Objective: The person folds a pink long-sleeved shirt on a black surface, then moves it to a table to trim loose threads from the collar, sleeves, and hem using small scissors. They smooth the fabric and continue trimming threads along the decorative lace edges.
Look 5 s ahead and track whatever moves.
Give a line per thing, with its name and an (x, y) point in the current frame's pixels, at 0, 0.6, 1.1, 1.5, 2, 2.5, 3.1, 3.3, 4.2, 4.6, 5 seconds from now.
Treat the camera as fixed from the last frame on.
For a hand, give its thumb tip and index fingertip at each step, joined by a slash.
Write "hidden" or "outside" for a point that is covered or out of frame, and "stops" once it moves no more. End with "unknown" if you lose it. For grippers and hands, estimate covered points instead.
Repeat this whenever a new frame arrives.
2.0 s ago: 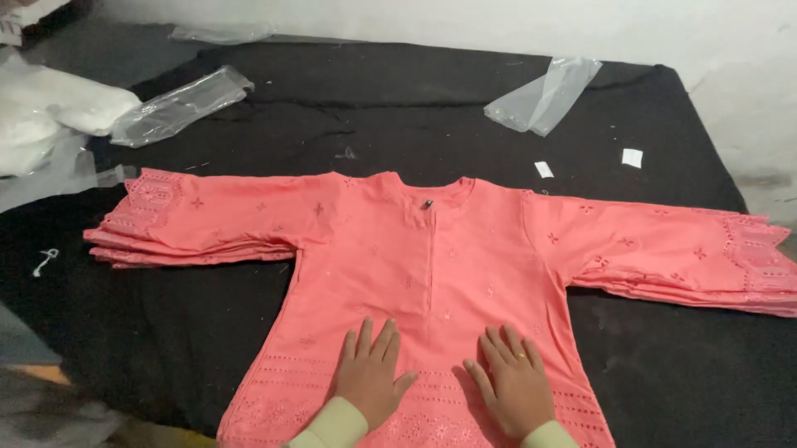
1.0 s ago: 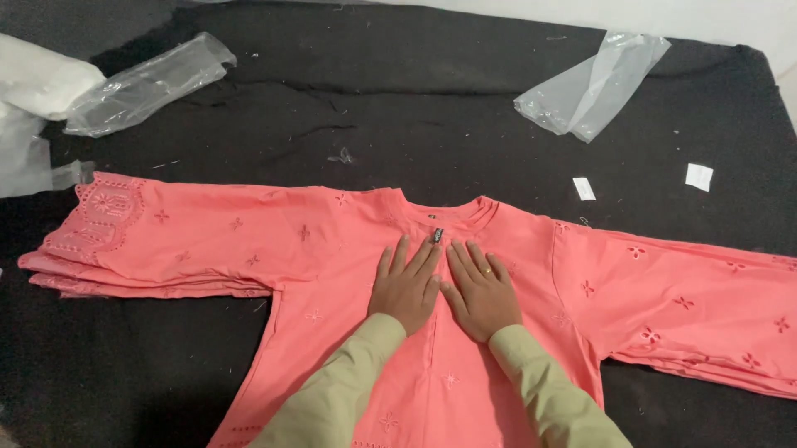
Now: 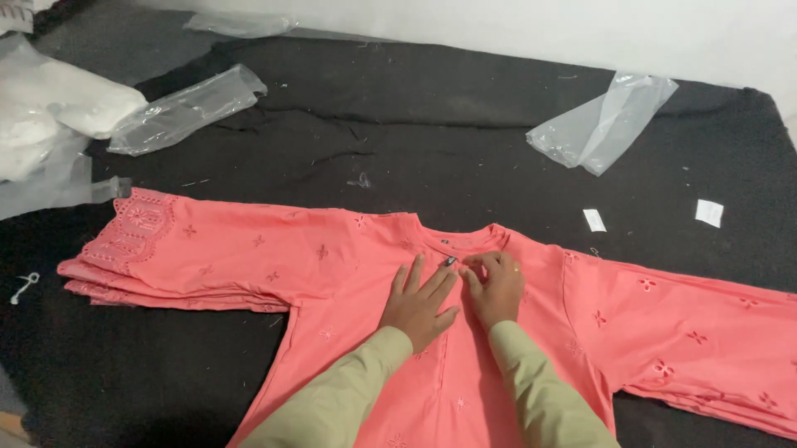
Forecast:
left hand: (457, 309)/(453, 274) (427, 266)/(417, 259) (411, 221)/(398, 217) (409, 219)/(396, 221) (377, 316)/(367, 275) (412, 395)/(391, 349) outside/(358, 422) outside (322, 356)/(301, 314) (404, 430)/(381, 378) (295, 421)/(265, 378)
right hand: (463, 272)/(468, 265) (495, 282)/(523, 255) (475, 267)/(505, 241) (473, 265)/(503, 240) (525, 304)/(540, 279) (503, 406)/(539, 373) outside outside (533, 409)/(569, 367) outside/(450, 433) outside

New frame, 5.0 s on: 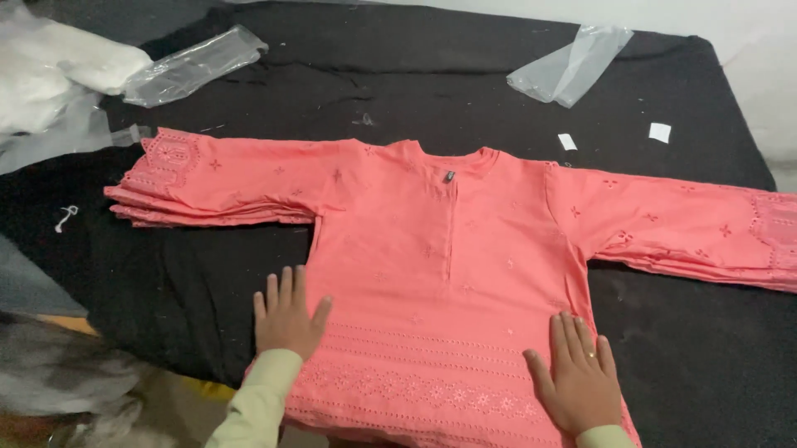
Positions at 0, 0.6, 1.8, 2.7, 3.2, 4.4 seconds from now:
left hand: (330, 297)/(300, 270) (318, 283)/(290, 263) (379, 263)/(361, 236) (285, 324)/(281, 332) (284, 322)/(276, 332) (270, 360)/(257, 357)
right hand: (525, 353)/(552, 316) (526, 347)/(556, 312) (488, 277)/(517, 250) (594, 366)/(610, 395) (604, 374)/(614, 388) (597, 399)/(618, 378)

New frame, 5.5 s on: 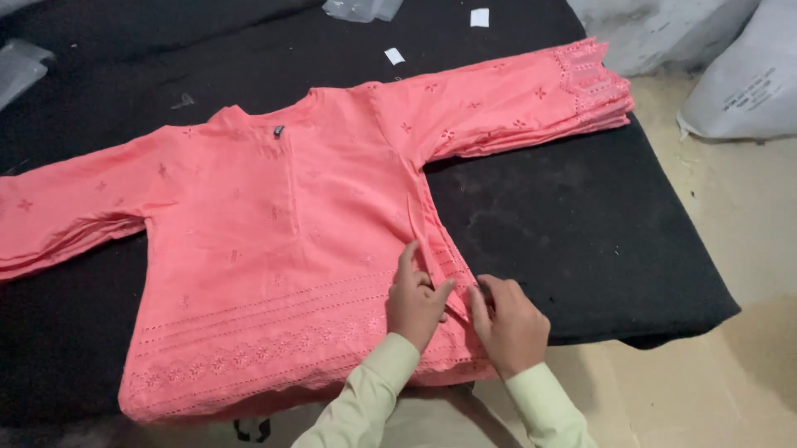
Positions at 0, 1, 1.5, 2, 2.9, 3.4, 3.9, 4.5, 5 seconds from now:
left hand: (453, 279)/(420, 243) (436, 288)/(445, 284) (433, 284)/(444, 258) (439, 278)/(442, 254) (443, 277)/(429, 284) (470, 266)/(444, 287) (446, 277)/(434, 289) (439, 277)/(430, 253) (442, 277)/(429, 278)
right hand: (473, 291)/(482, 281) (466, 303)/(478, 312) (462, 301)/(471, 292) (469, 297)/(476, 287) (465, 306)/(464, 305) (478, 294)/(486, 297) (475, 295)/(490, 281) (480, 292)/(478, 292) (467, 306)/(466, 301)

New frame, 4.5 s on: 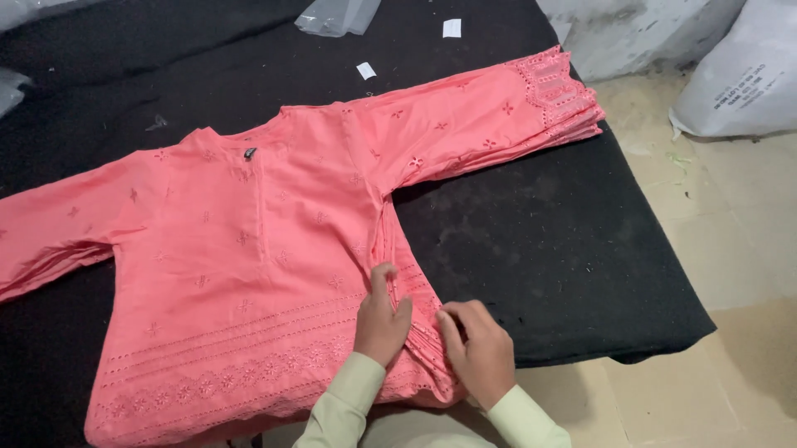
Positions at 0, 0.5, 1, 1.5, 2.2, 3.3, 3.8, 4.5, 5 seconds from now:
left hand: (405, 298)/(396, 274) (408, 298)/(393, 300) (434, 282)/(400, 311) (331, 302)/(343, 276) (238, 310)/(219, 283) (389, 143)/(379, 133) (390, 160)/(394, 135) (357, 119)/(346, 113) (344, 95)/(335, 107)
right hand: (442, 316)/(441, 315) (430, 329)/(429, 324) (429, 323)/(427, 323) (349, 331)/(341, 307) (254, 301)/(273, 251) (383, 345)/(412, 300) (383, 324)/(413, 294) (404, 144)/(407, 158) (405, 144)/(411, 156)

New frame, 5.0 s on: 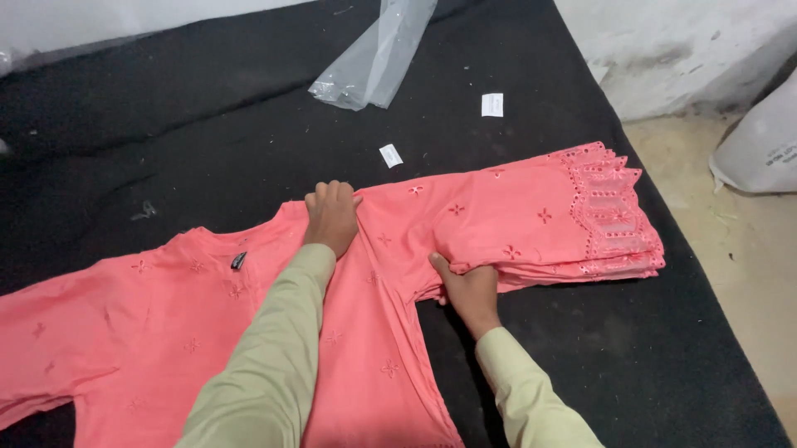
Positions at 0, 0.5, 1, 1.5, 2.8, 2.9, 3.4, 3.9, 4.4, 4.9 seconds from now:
stack of pink long-sleeved shirts: (255, 367) (235, 354) (255, 361) stops
left hand: (361, 194)/(349, 205) (362, 195)/(352, 200) (465, 225)/(459, 202) (498, 233)/(493, 204) (402, 340)/(378, 298) (365, 358)/(339, 328) (236, 434)/(216, 393) (33, 350)/(44, 316) outside outside
right hand: (434, 263)/(441, 275) (513, 280)/(530, 277) (545, 258)/(549, 241) (499, 202)/(511, 173) (376, 327)/(379, 277) (396, 333)/(397, 287) (259, 407)/(265, 357) (82, 335)/(123, 289) (43, 335)/(83, 288) outside/(6, 324)

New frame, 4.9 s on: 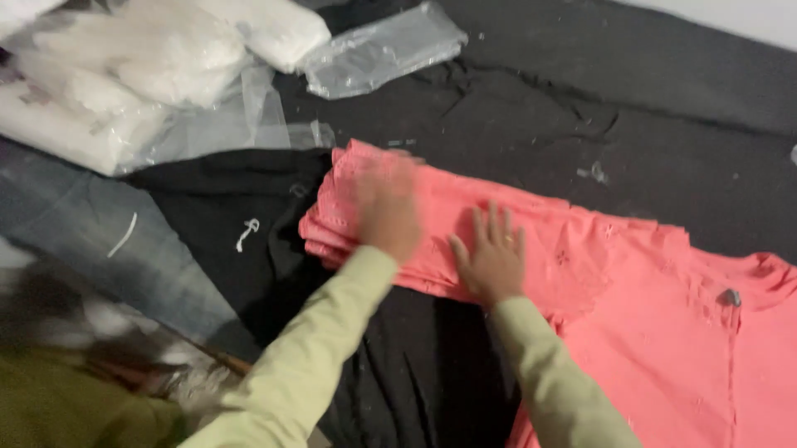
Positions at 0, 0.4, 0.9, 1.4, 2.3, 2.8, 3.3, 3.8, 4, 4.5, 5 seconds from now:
stack of pink long-sleeved shirts: (722, 392) (722, 392) (729, 397) (734, 413) (719, 411) (719, 411) (719, 411) (719, 411) hidden hidden hidden
left hand: (422, 201)/(410, 157) (377, 212)/(372, 183) (342, 213)/(351, 186) (359, 232)/(371, 225) (552, 322)/(528, 285) outside/(714, 409) outside unknown
right hand: (450, 240)/(476, 210) (509, 247)/(540, 220) (514, 240)/(545, 218) (564, 240)/(552, 219) (583, 397)/(602, 367) outside unknown

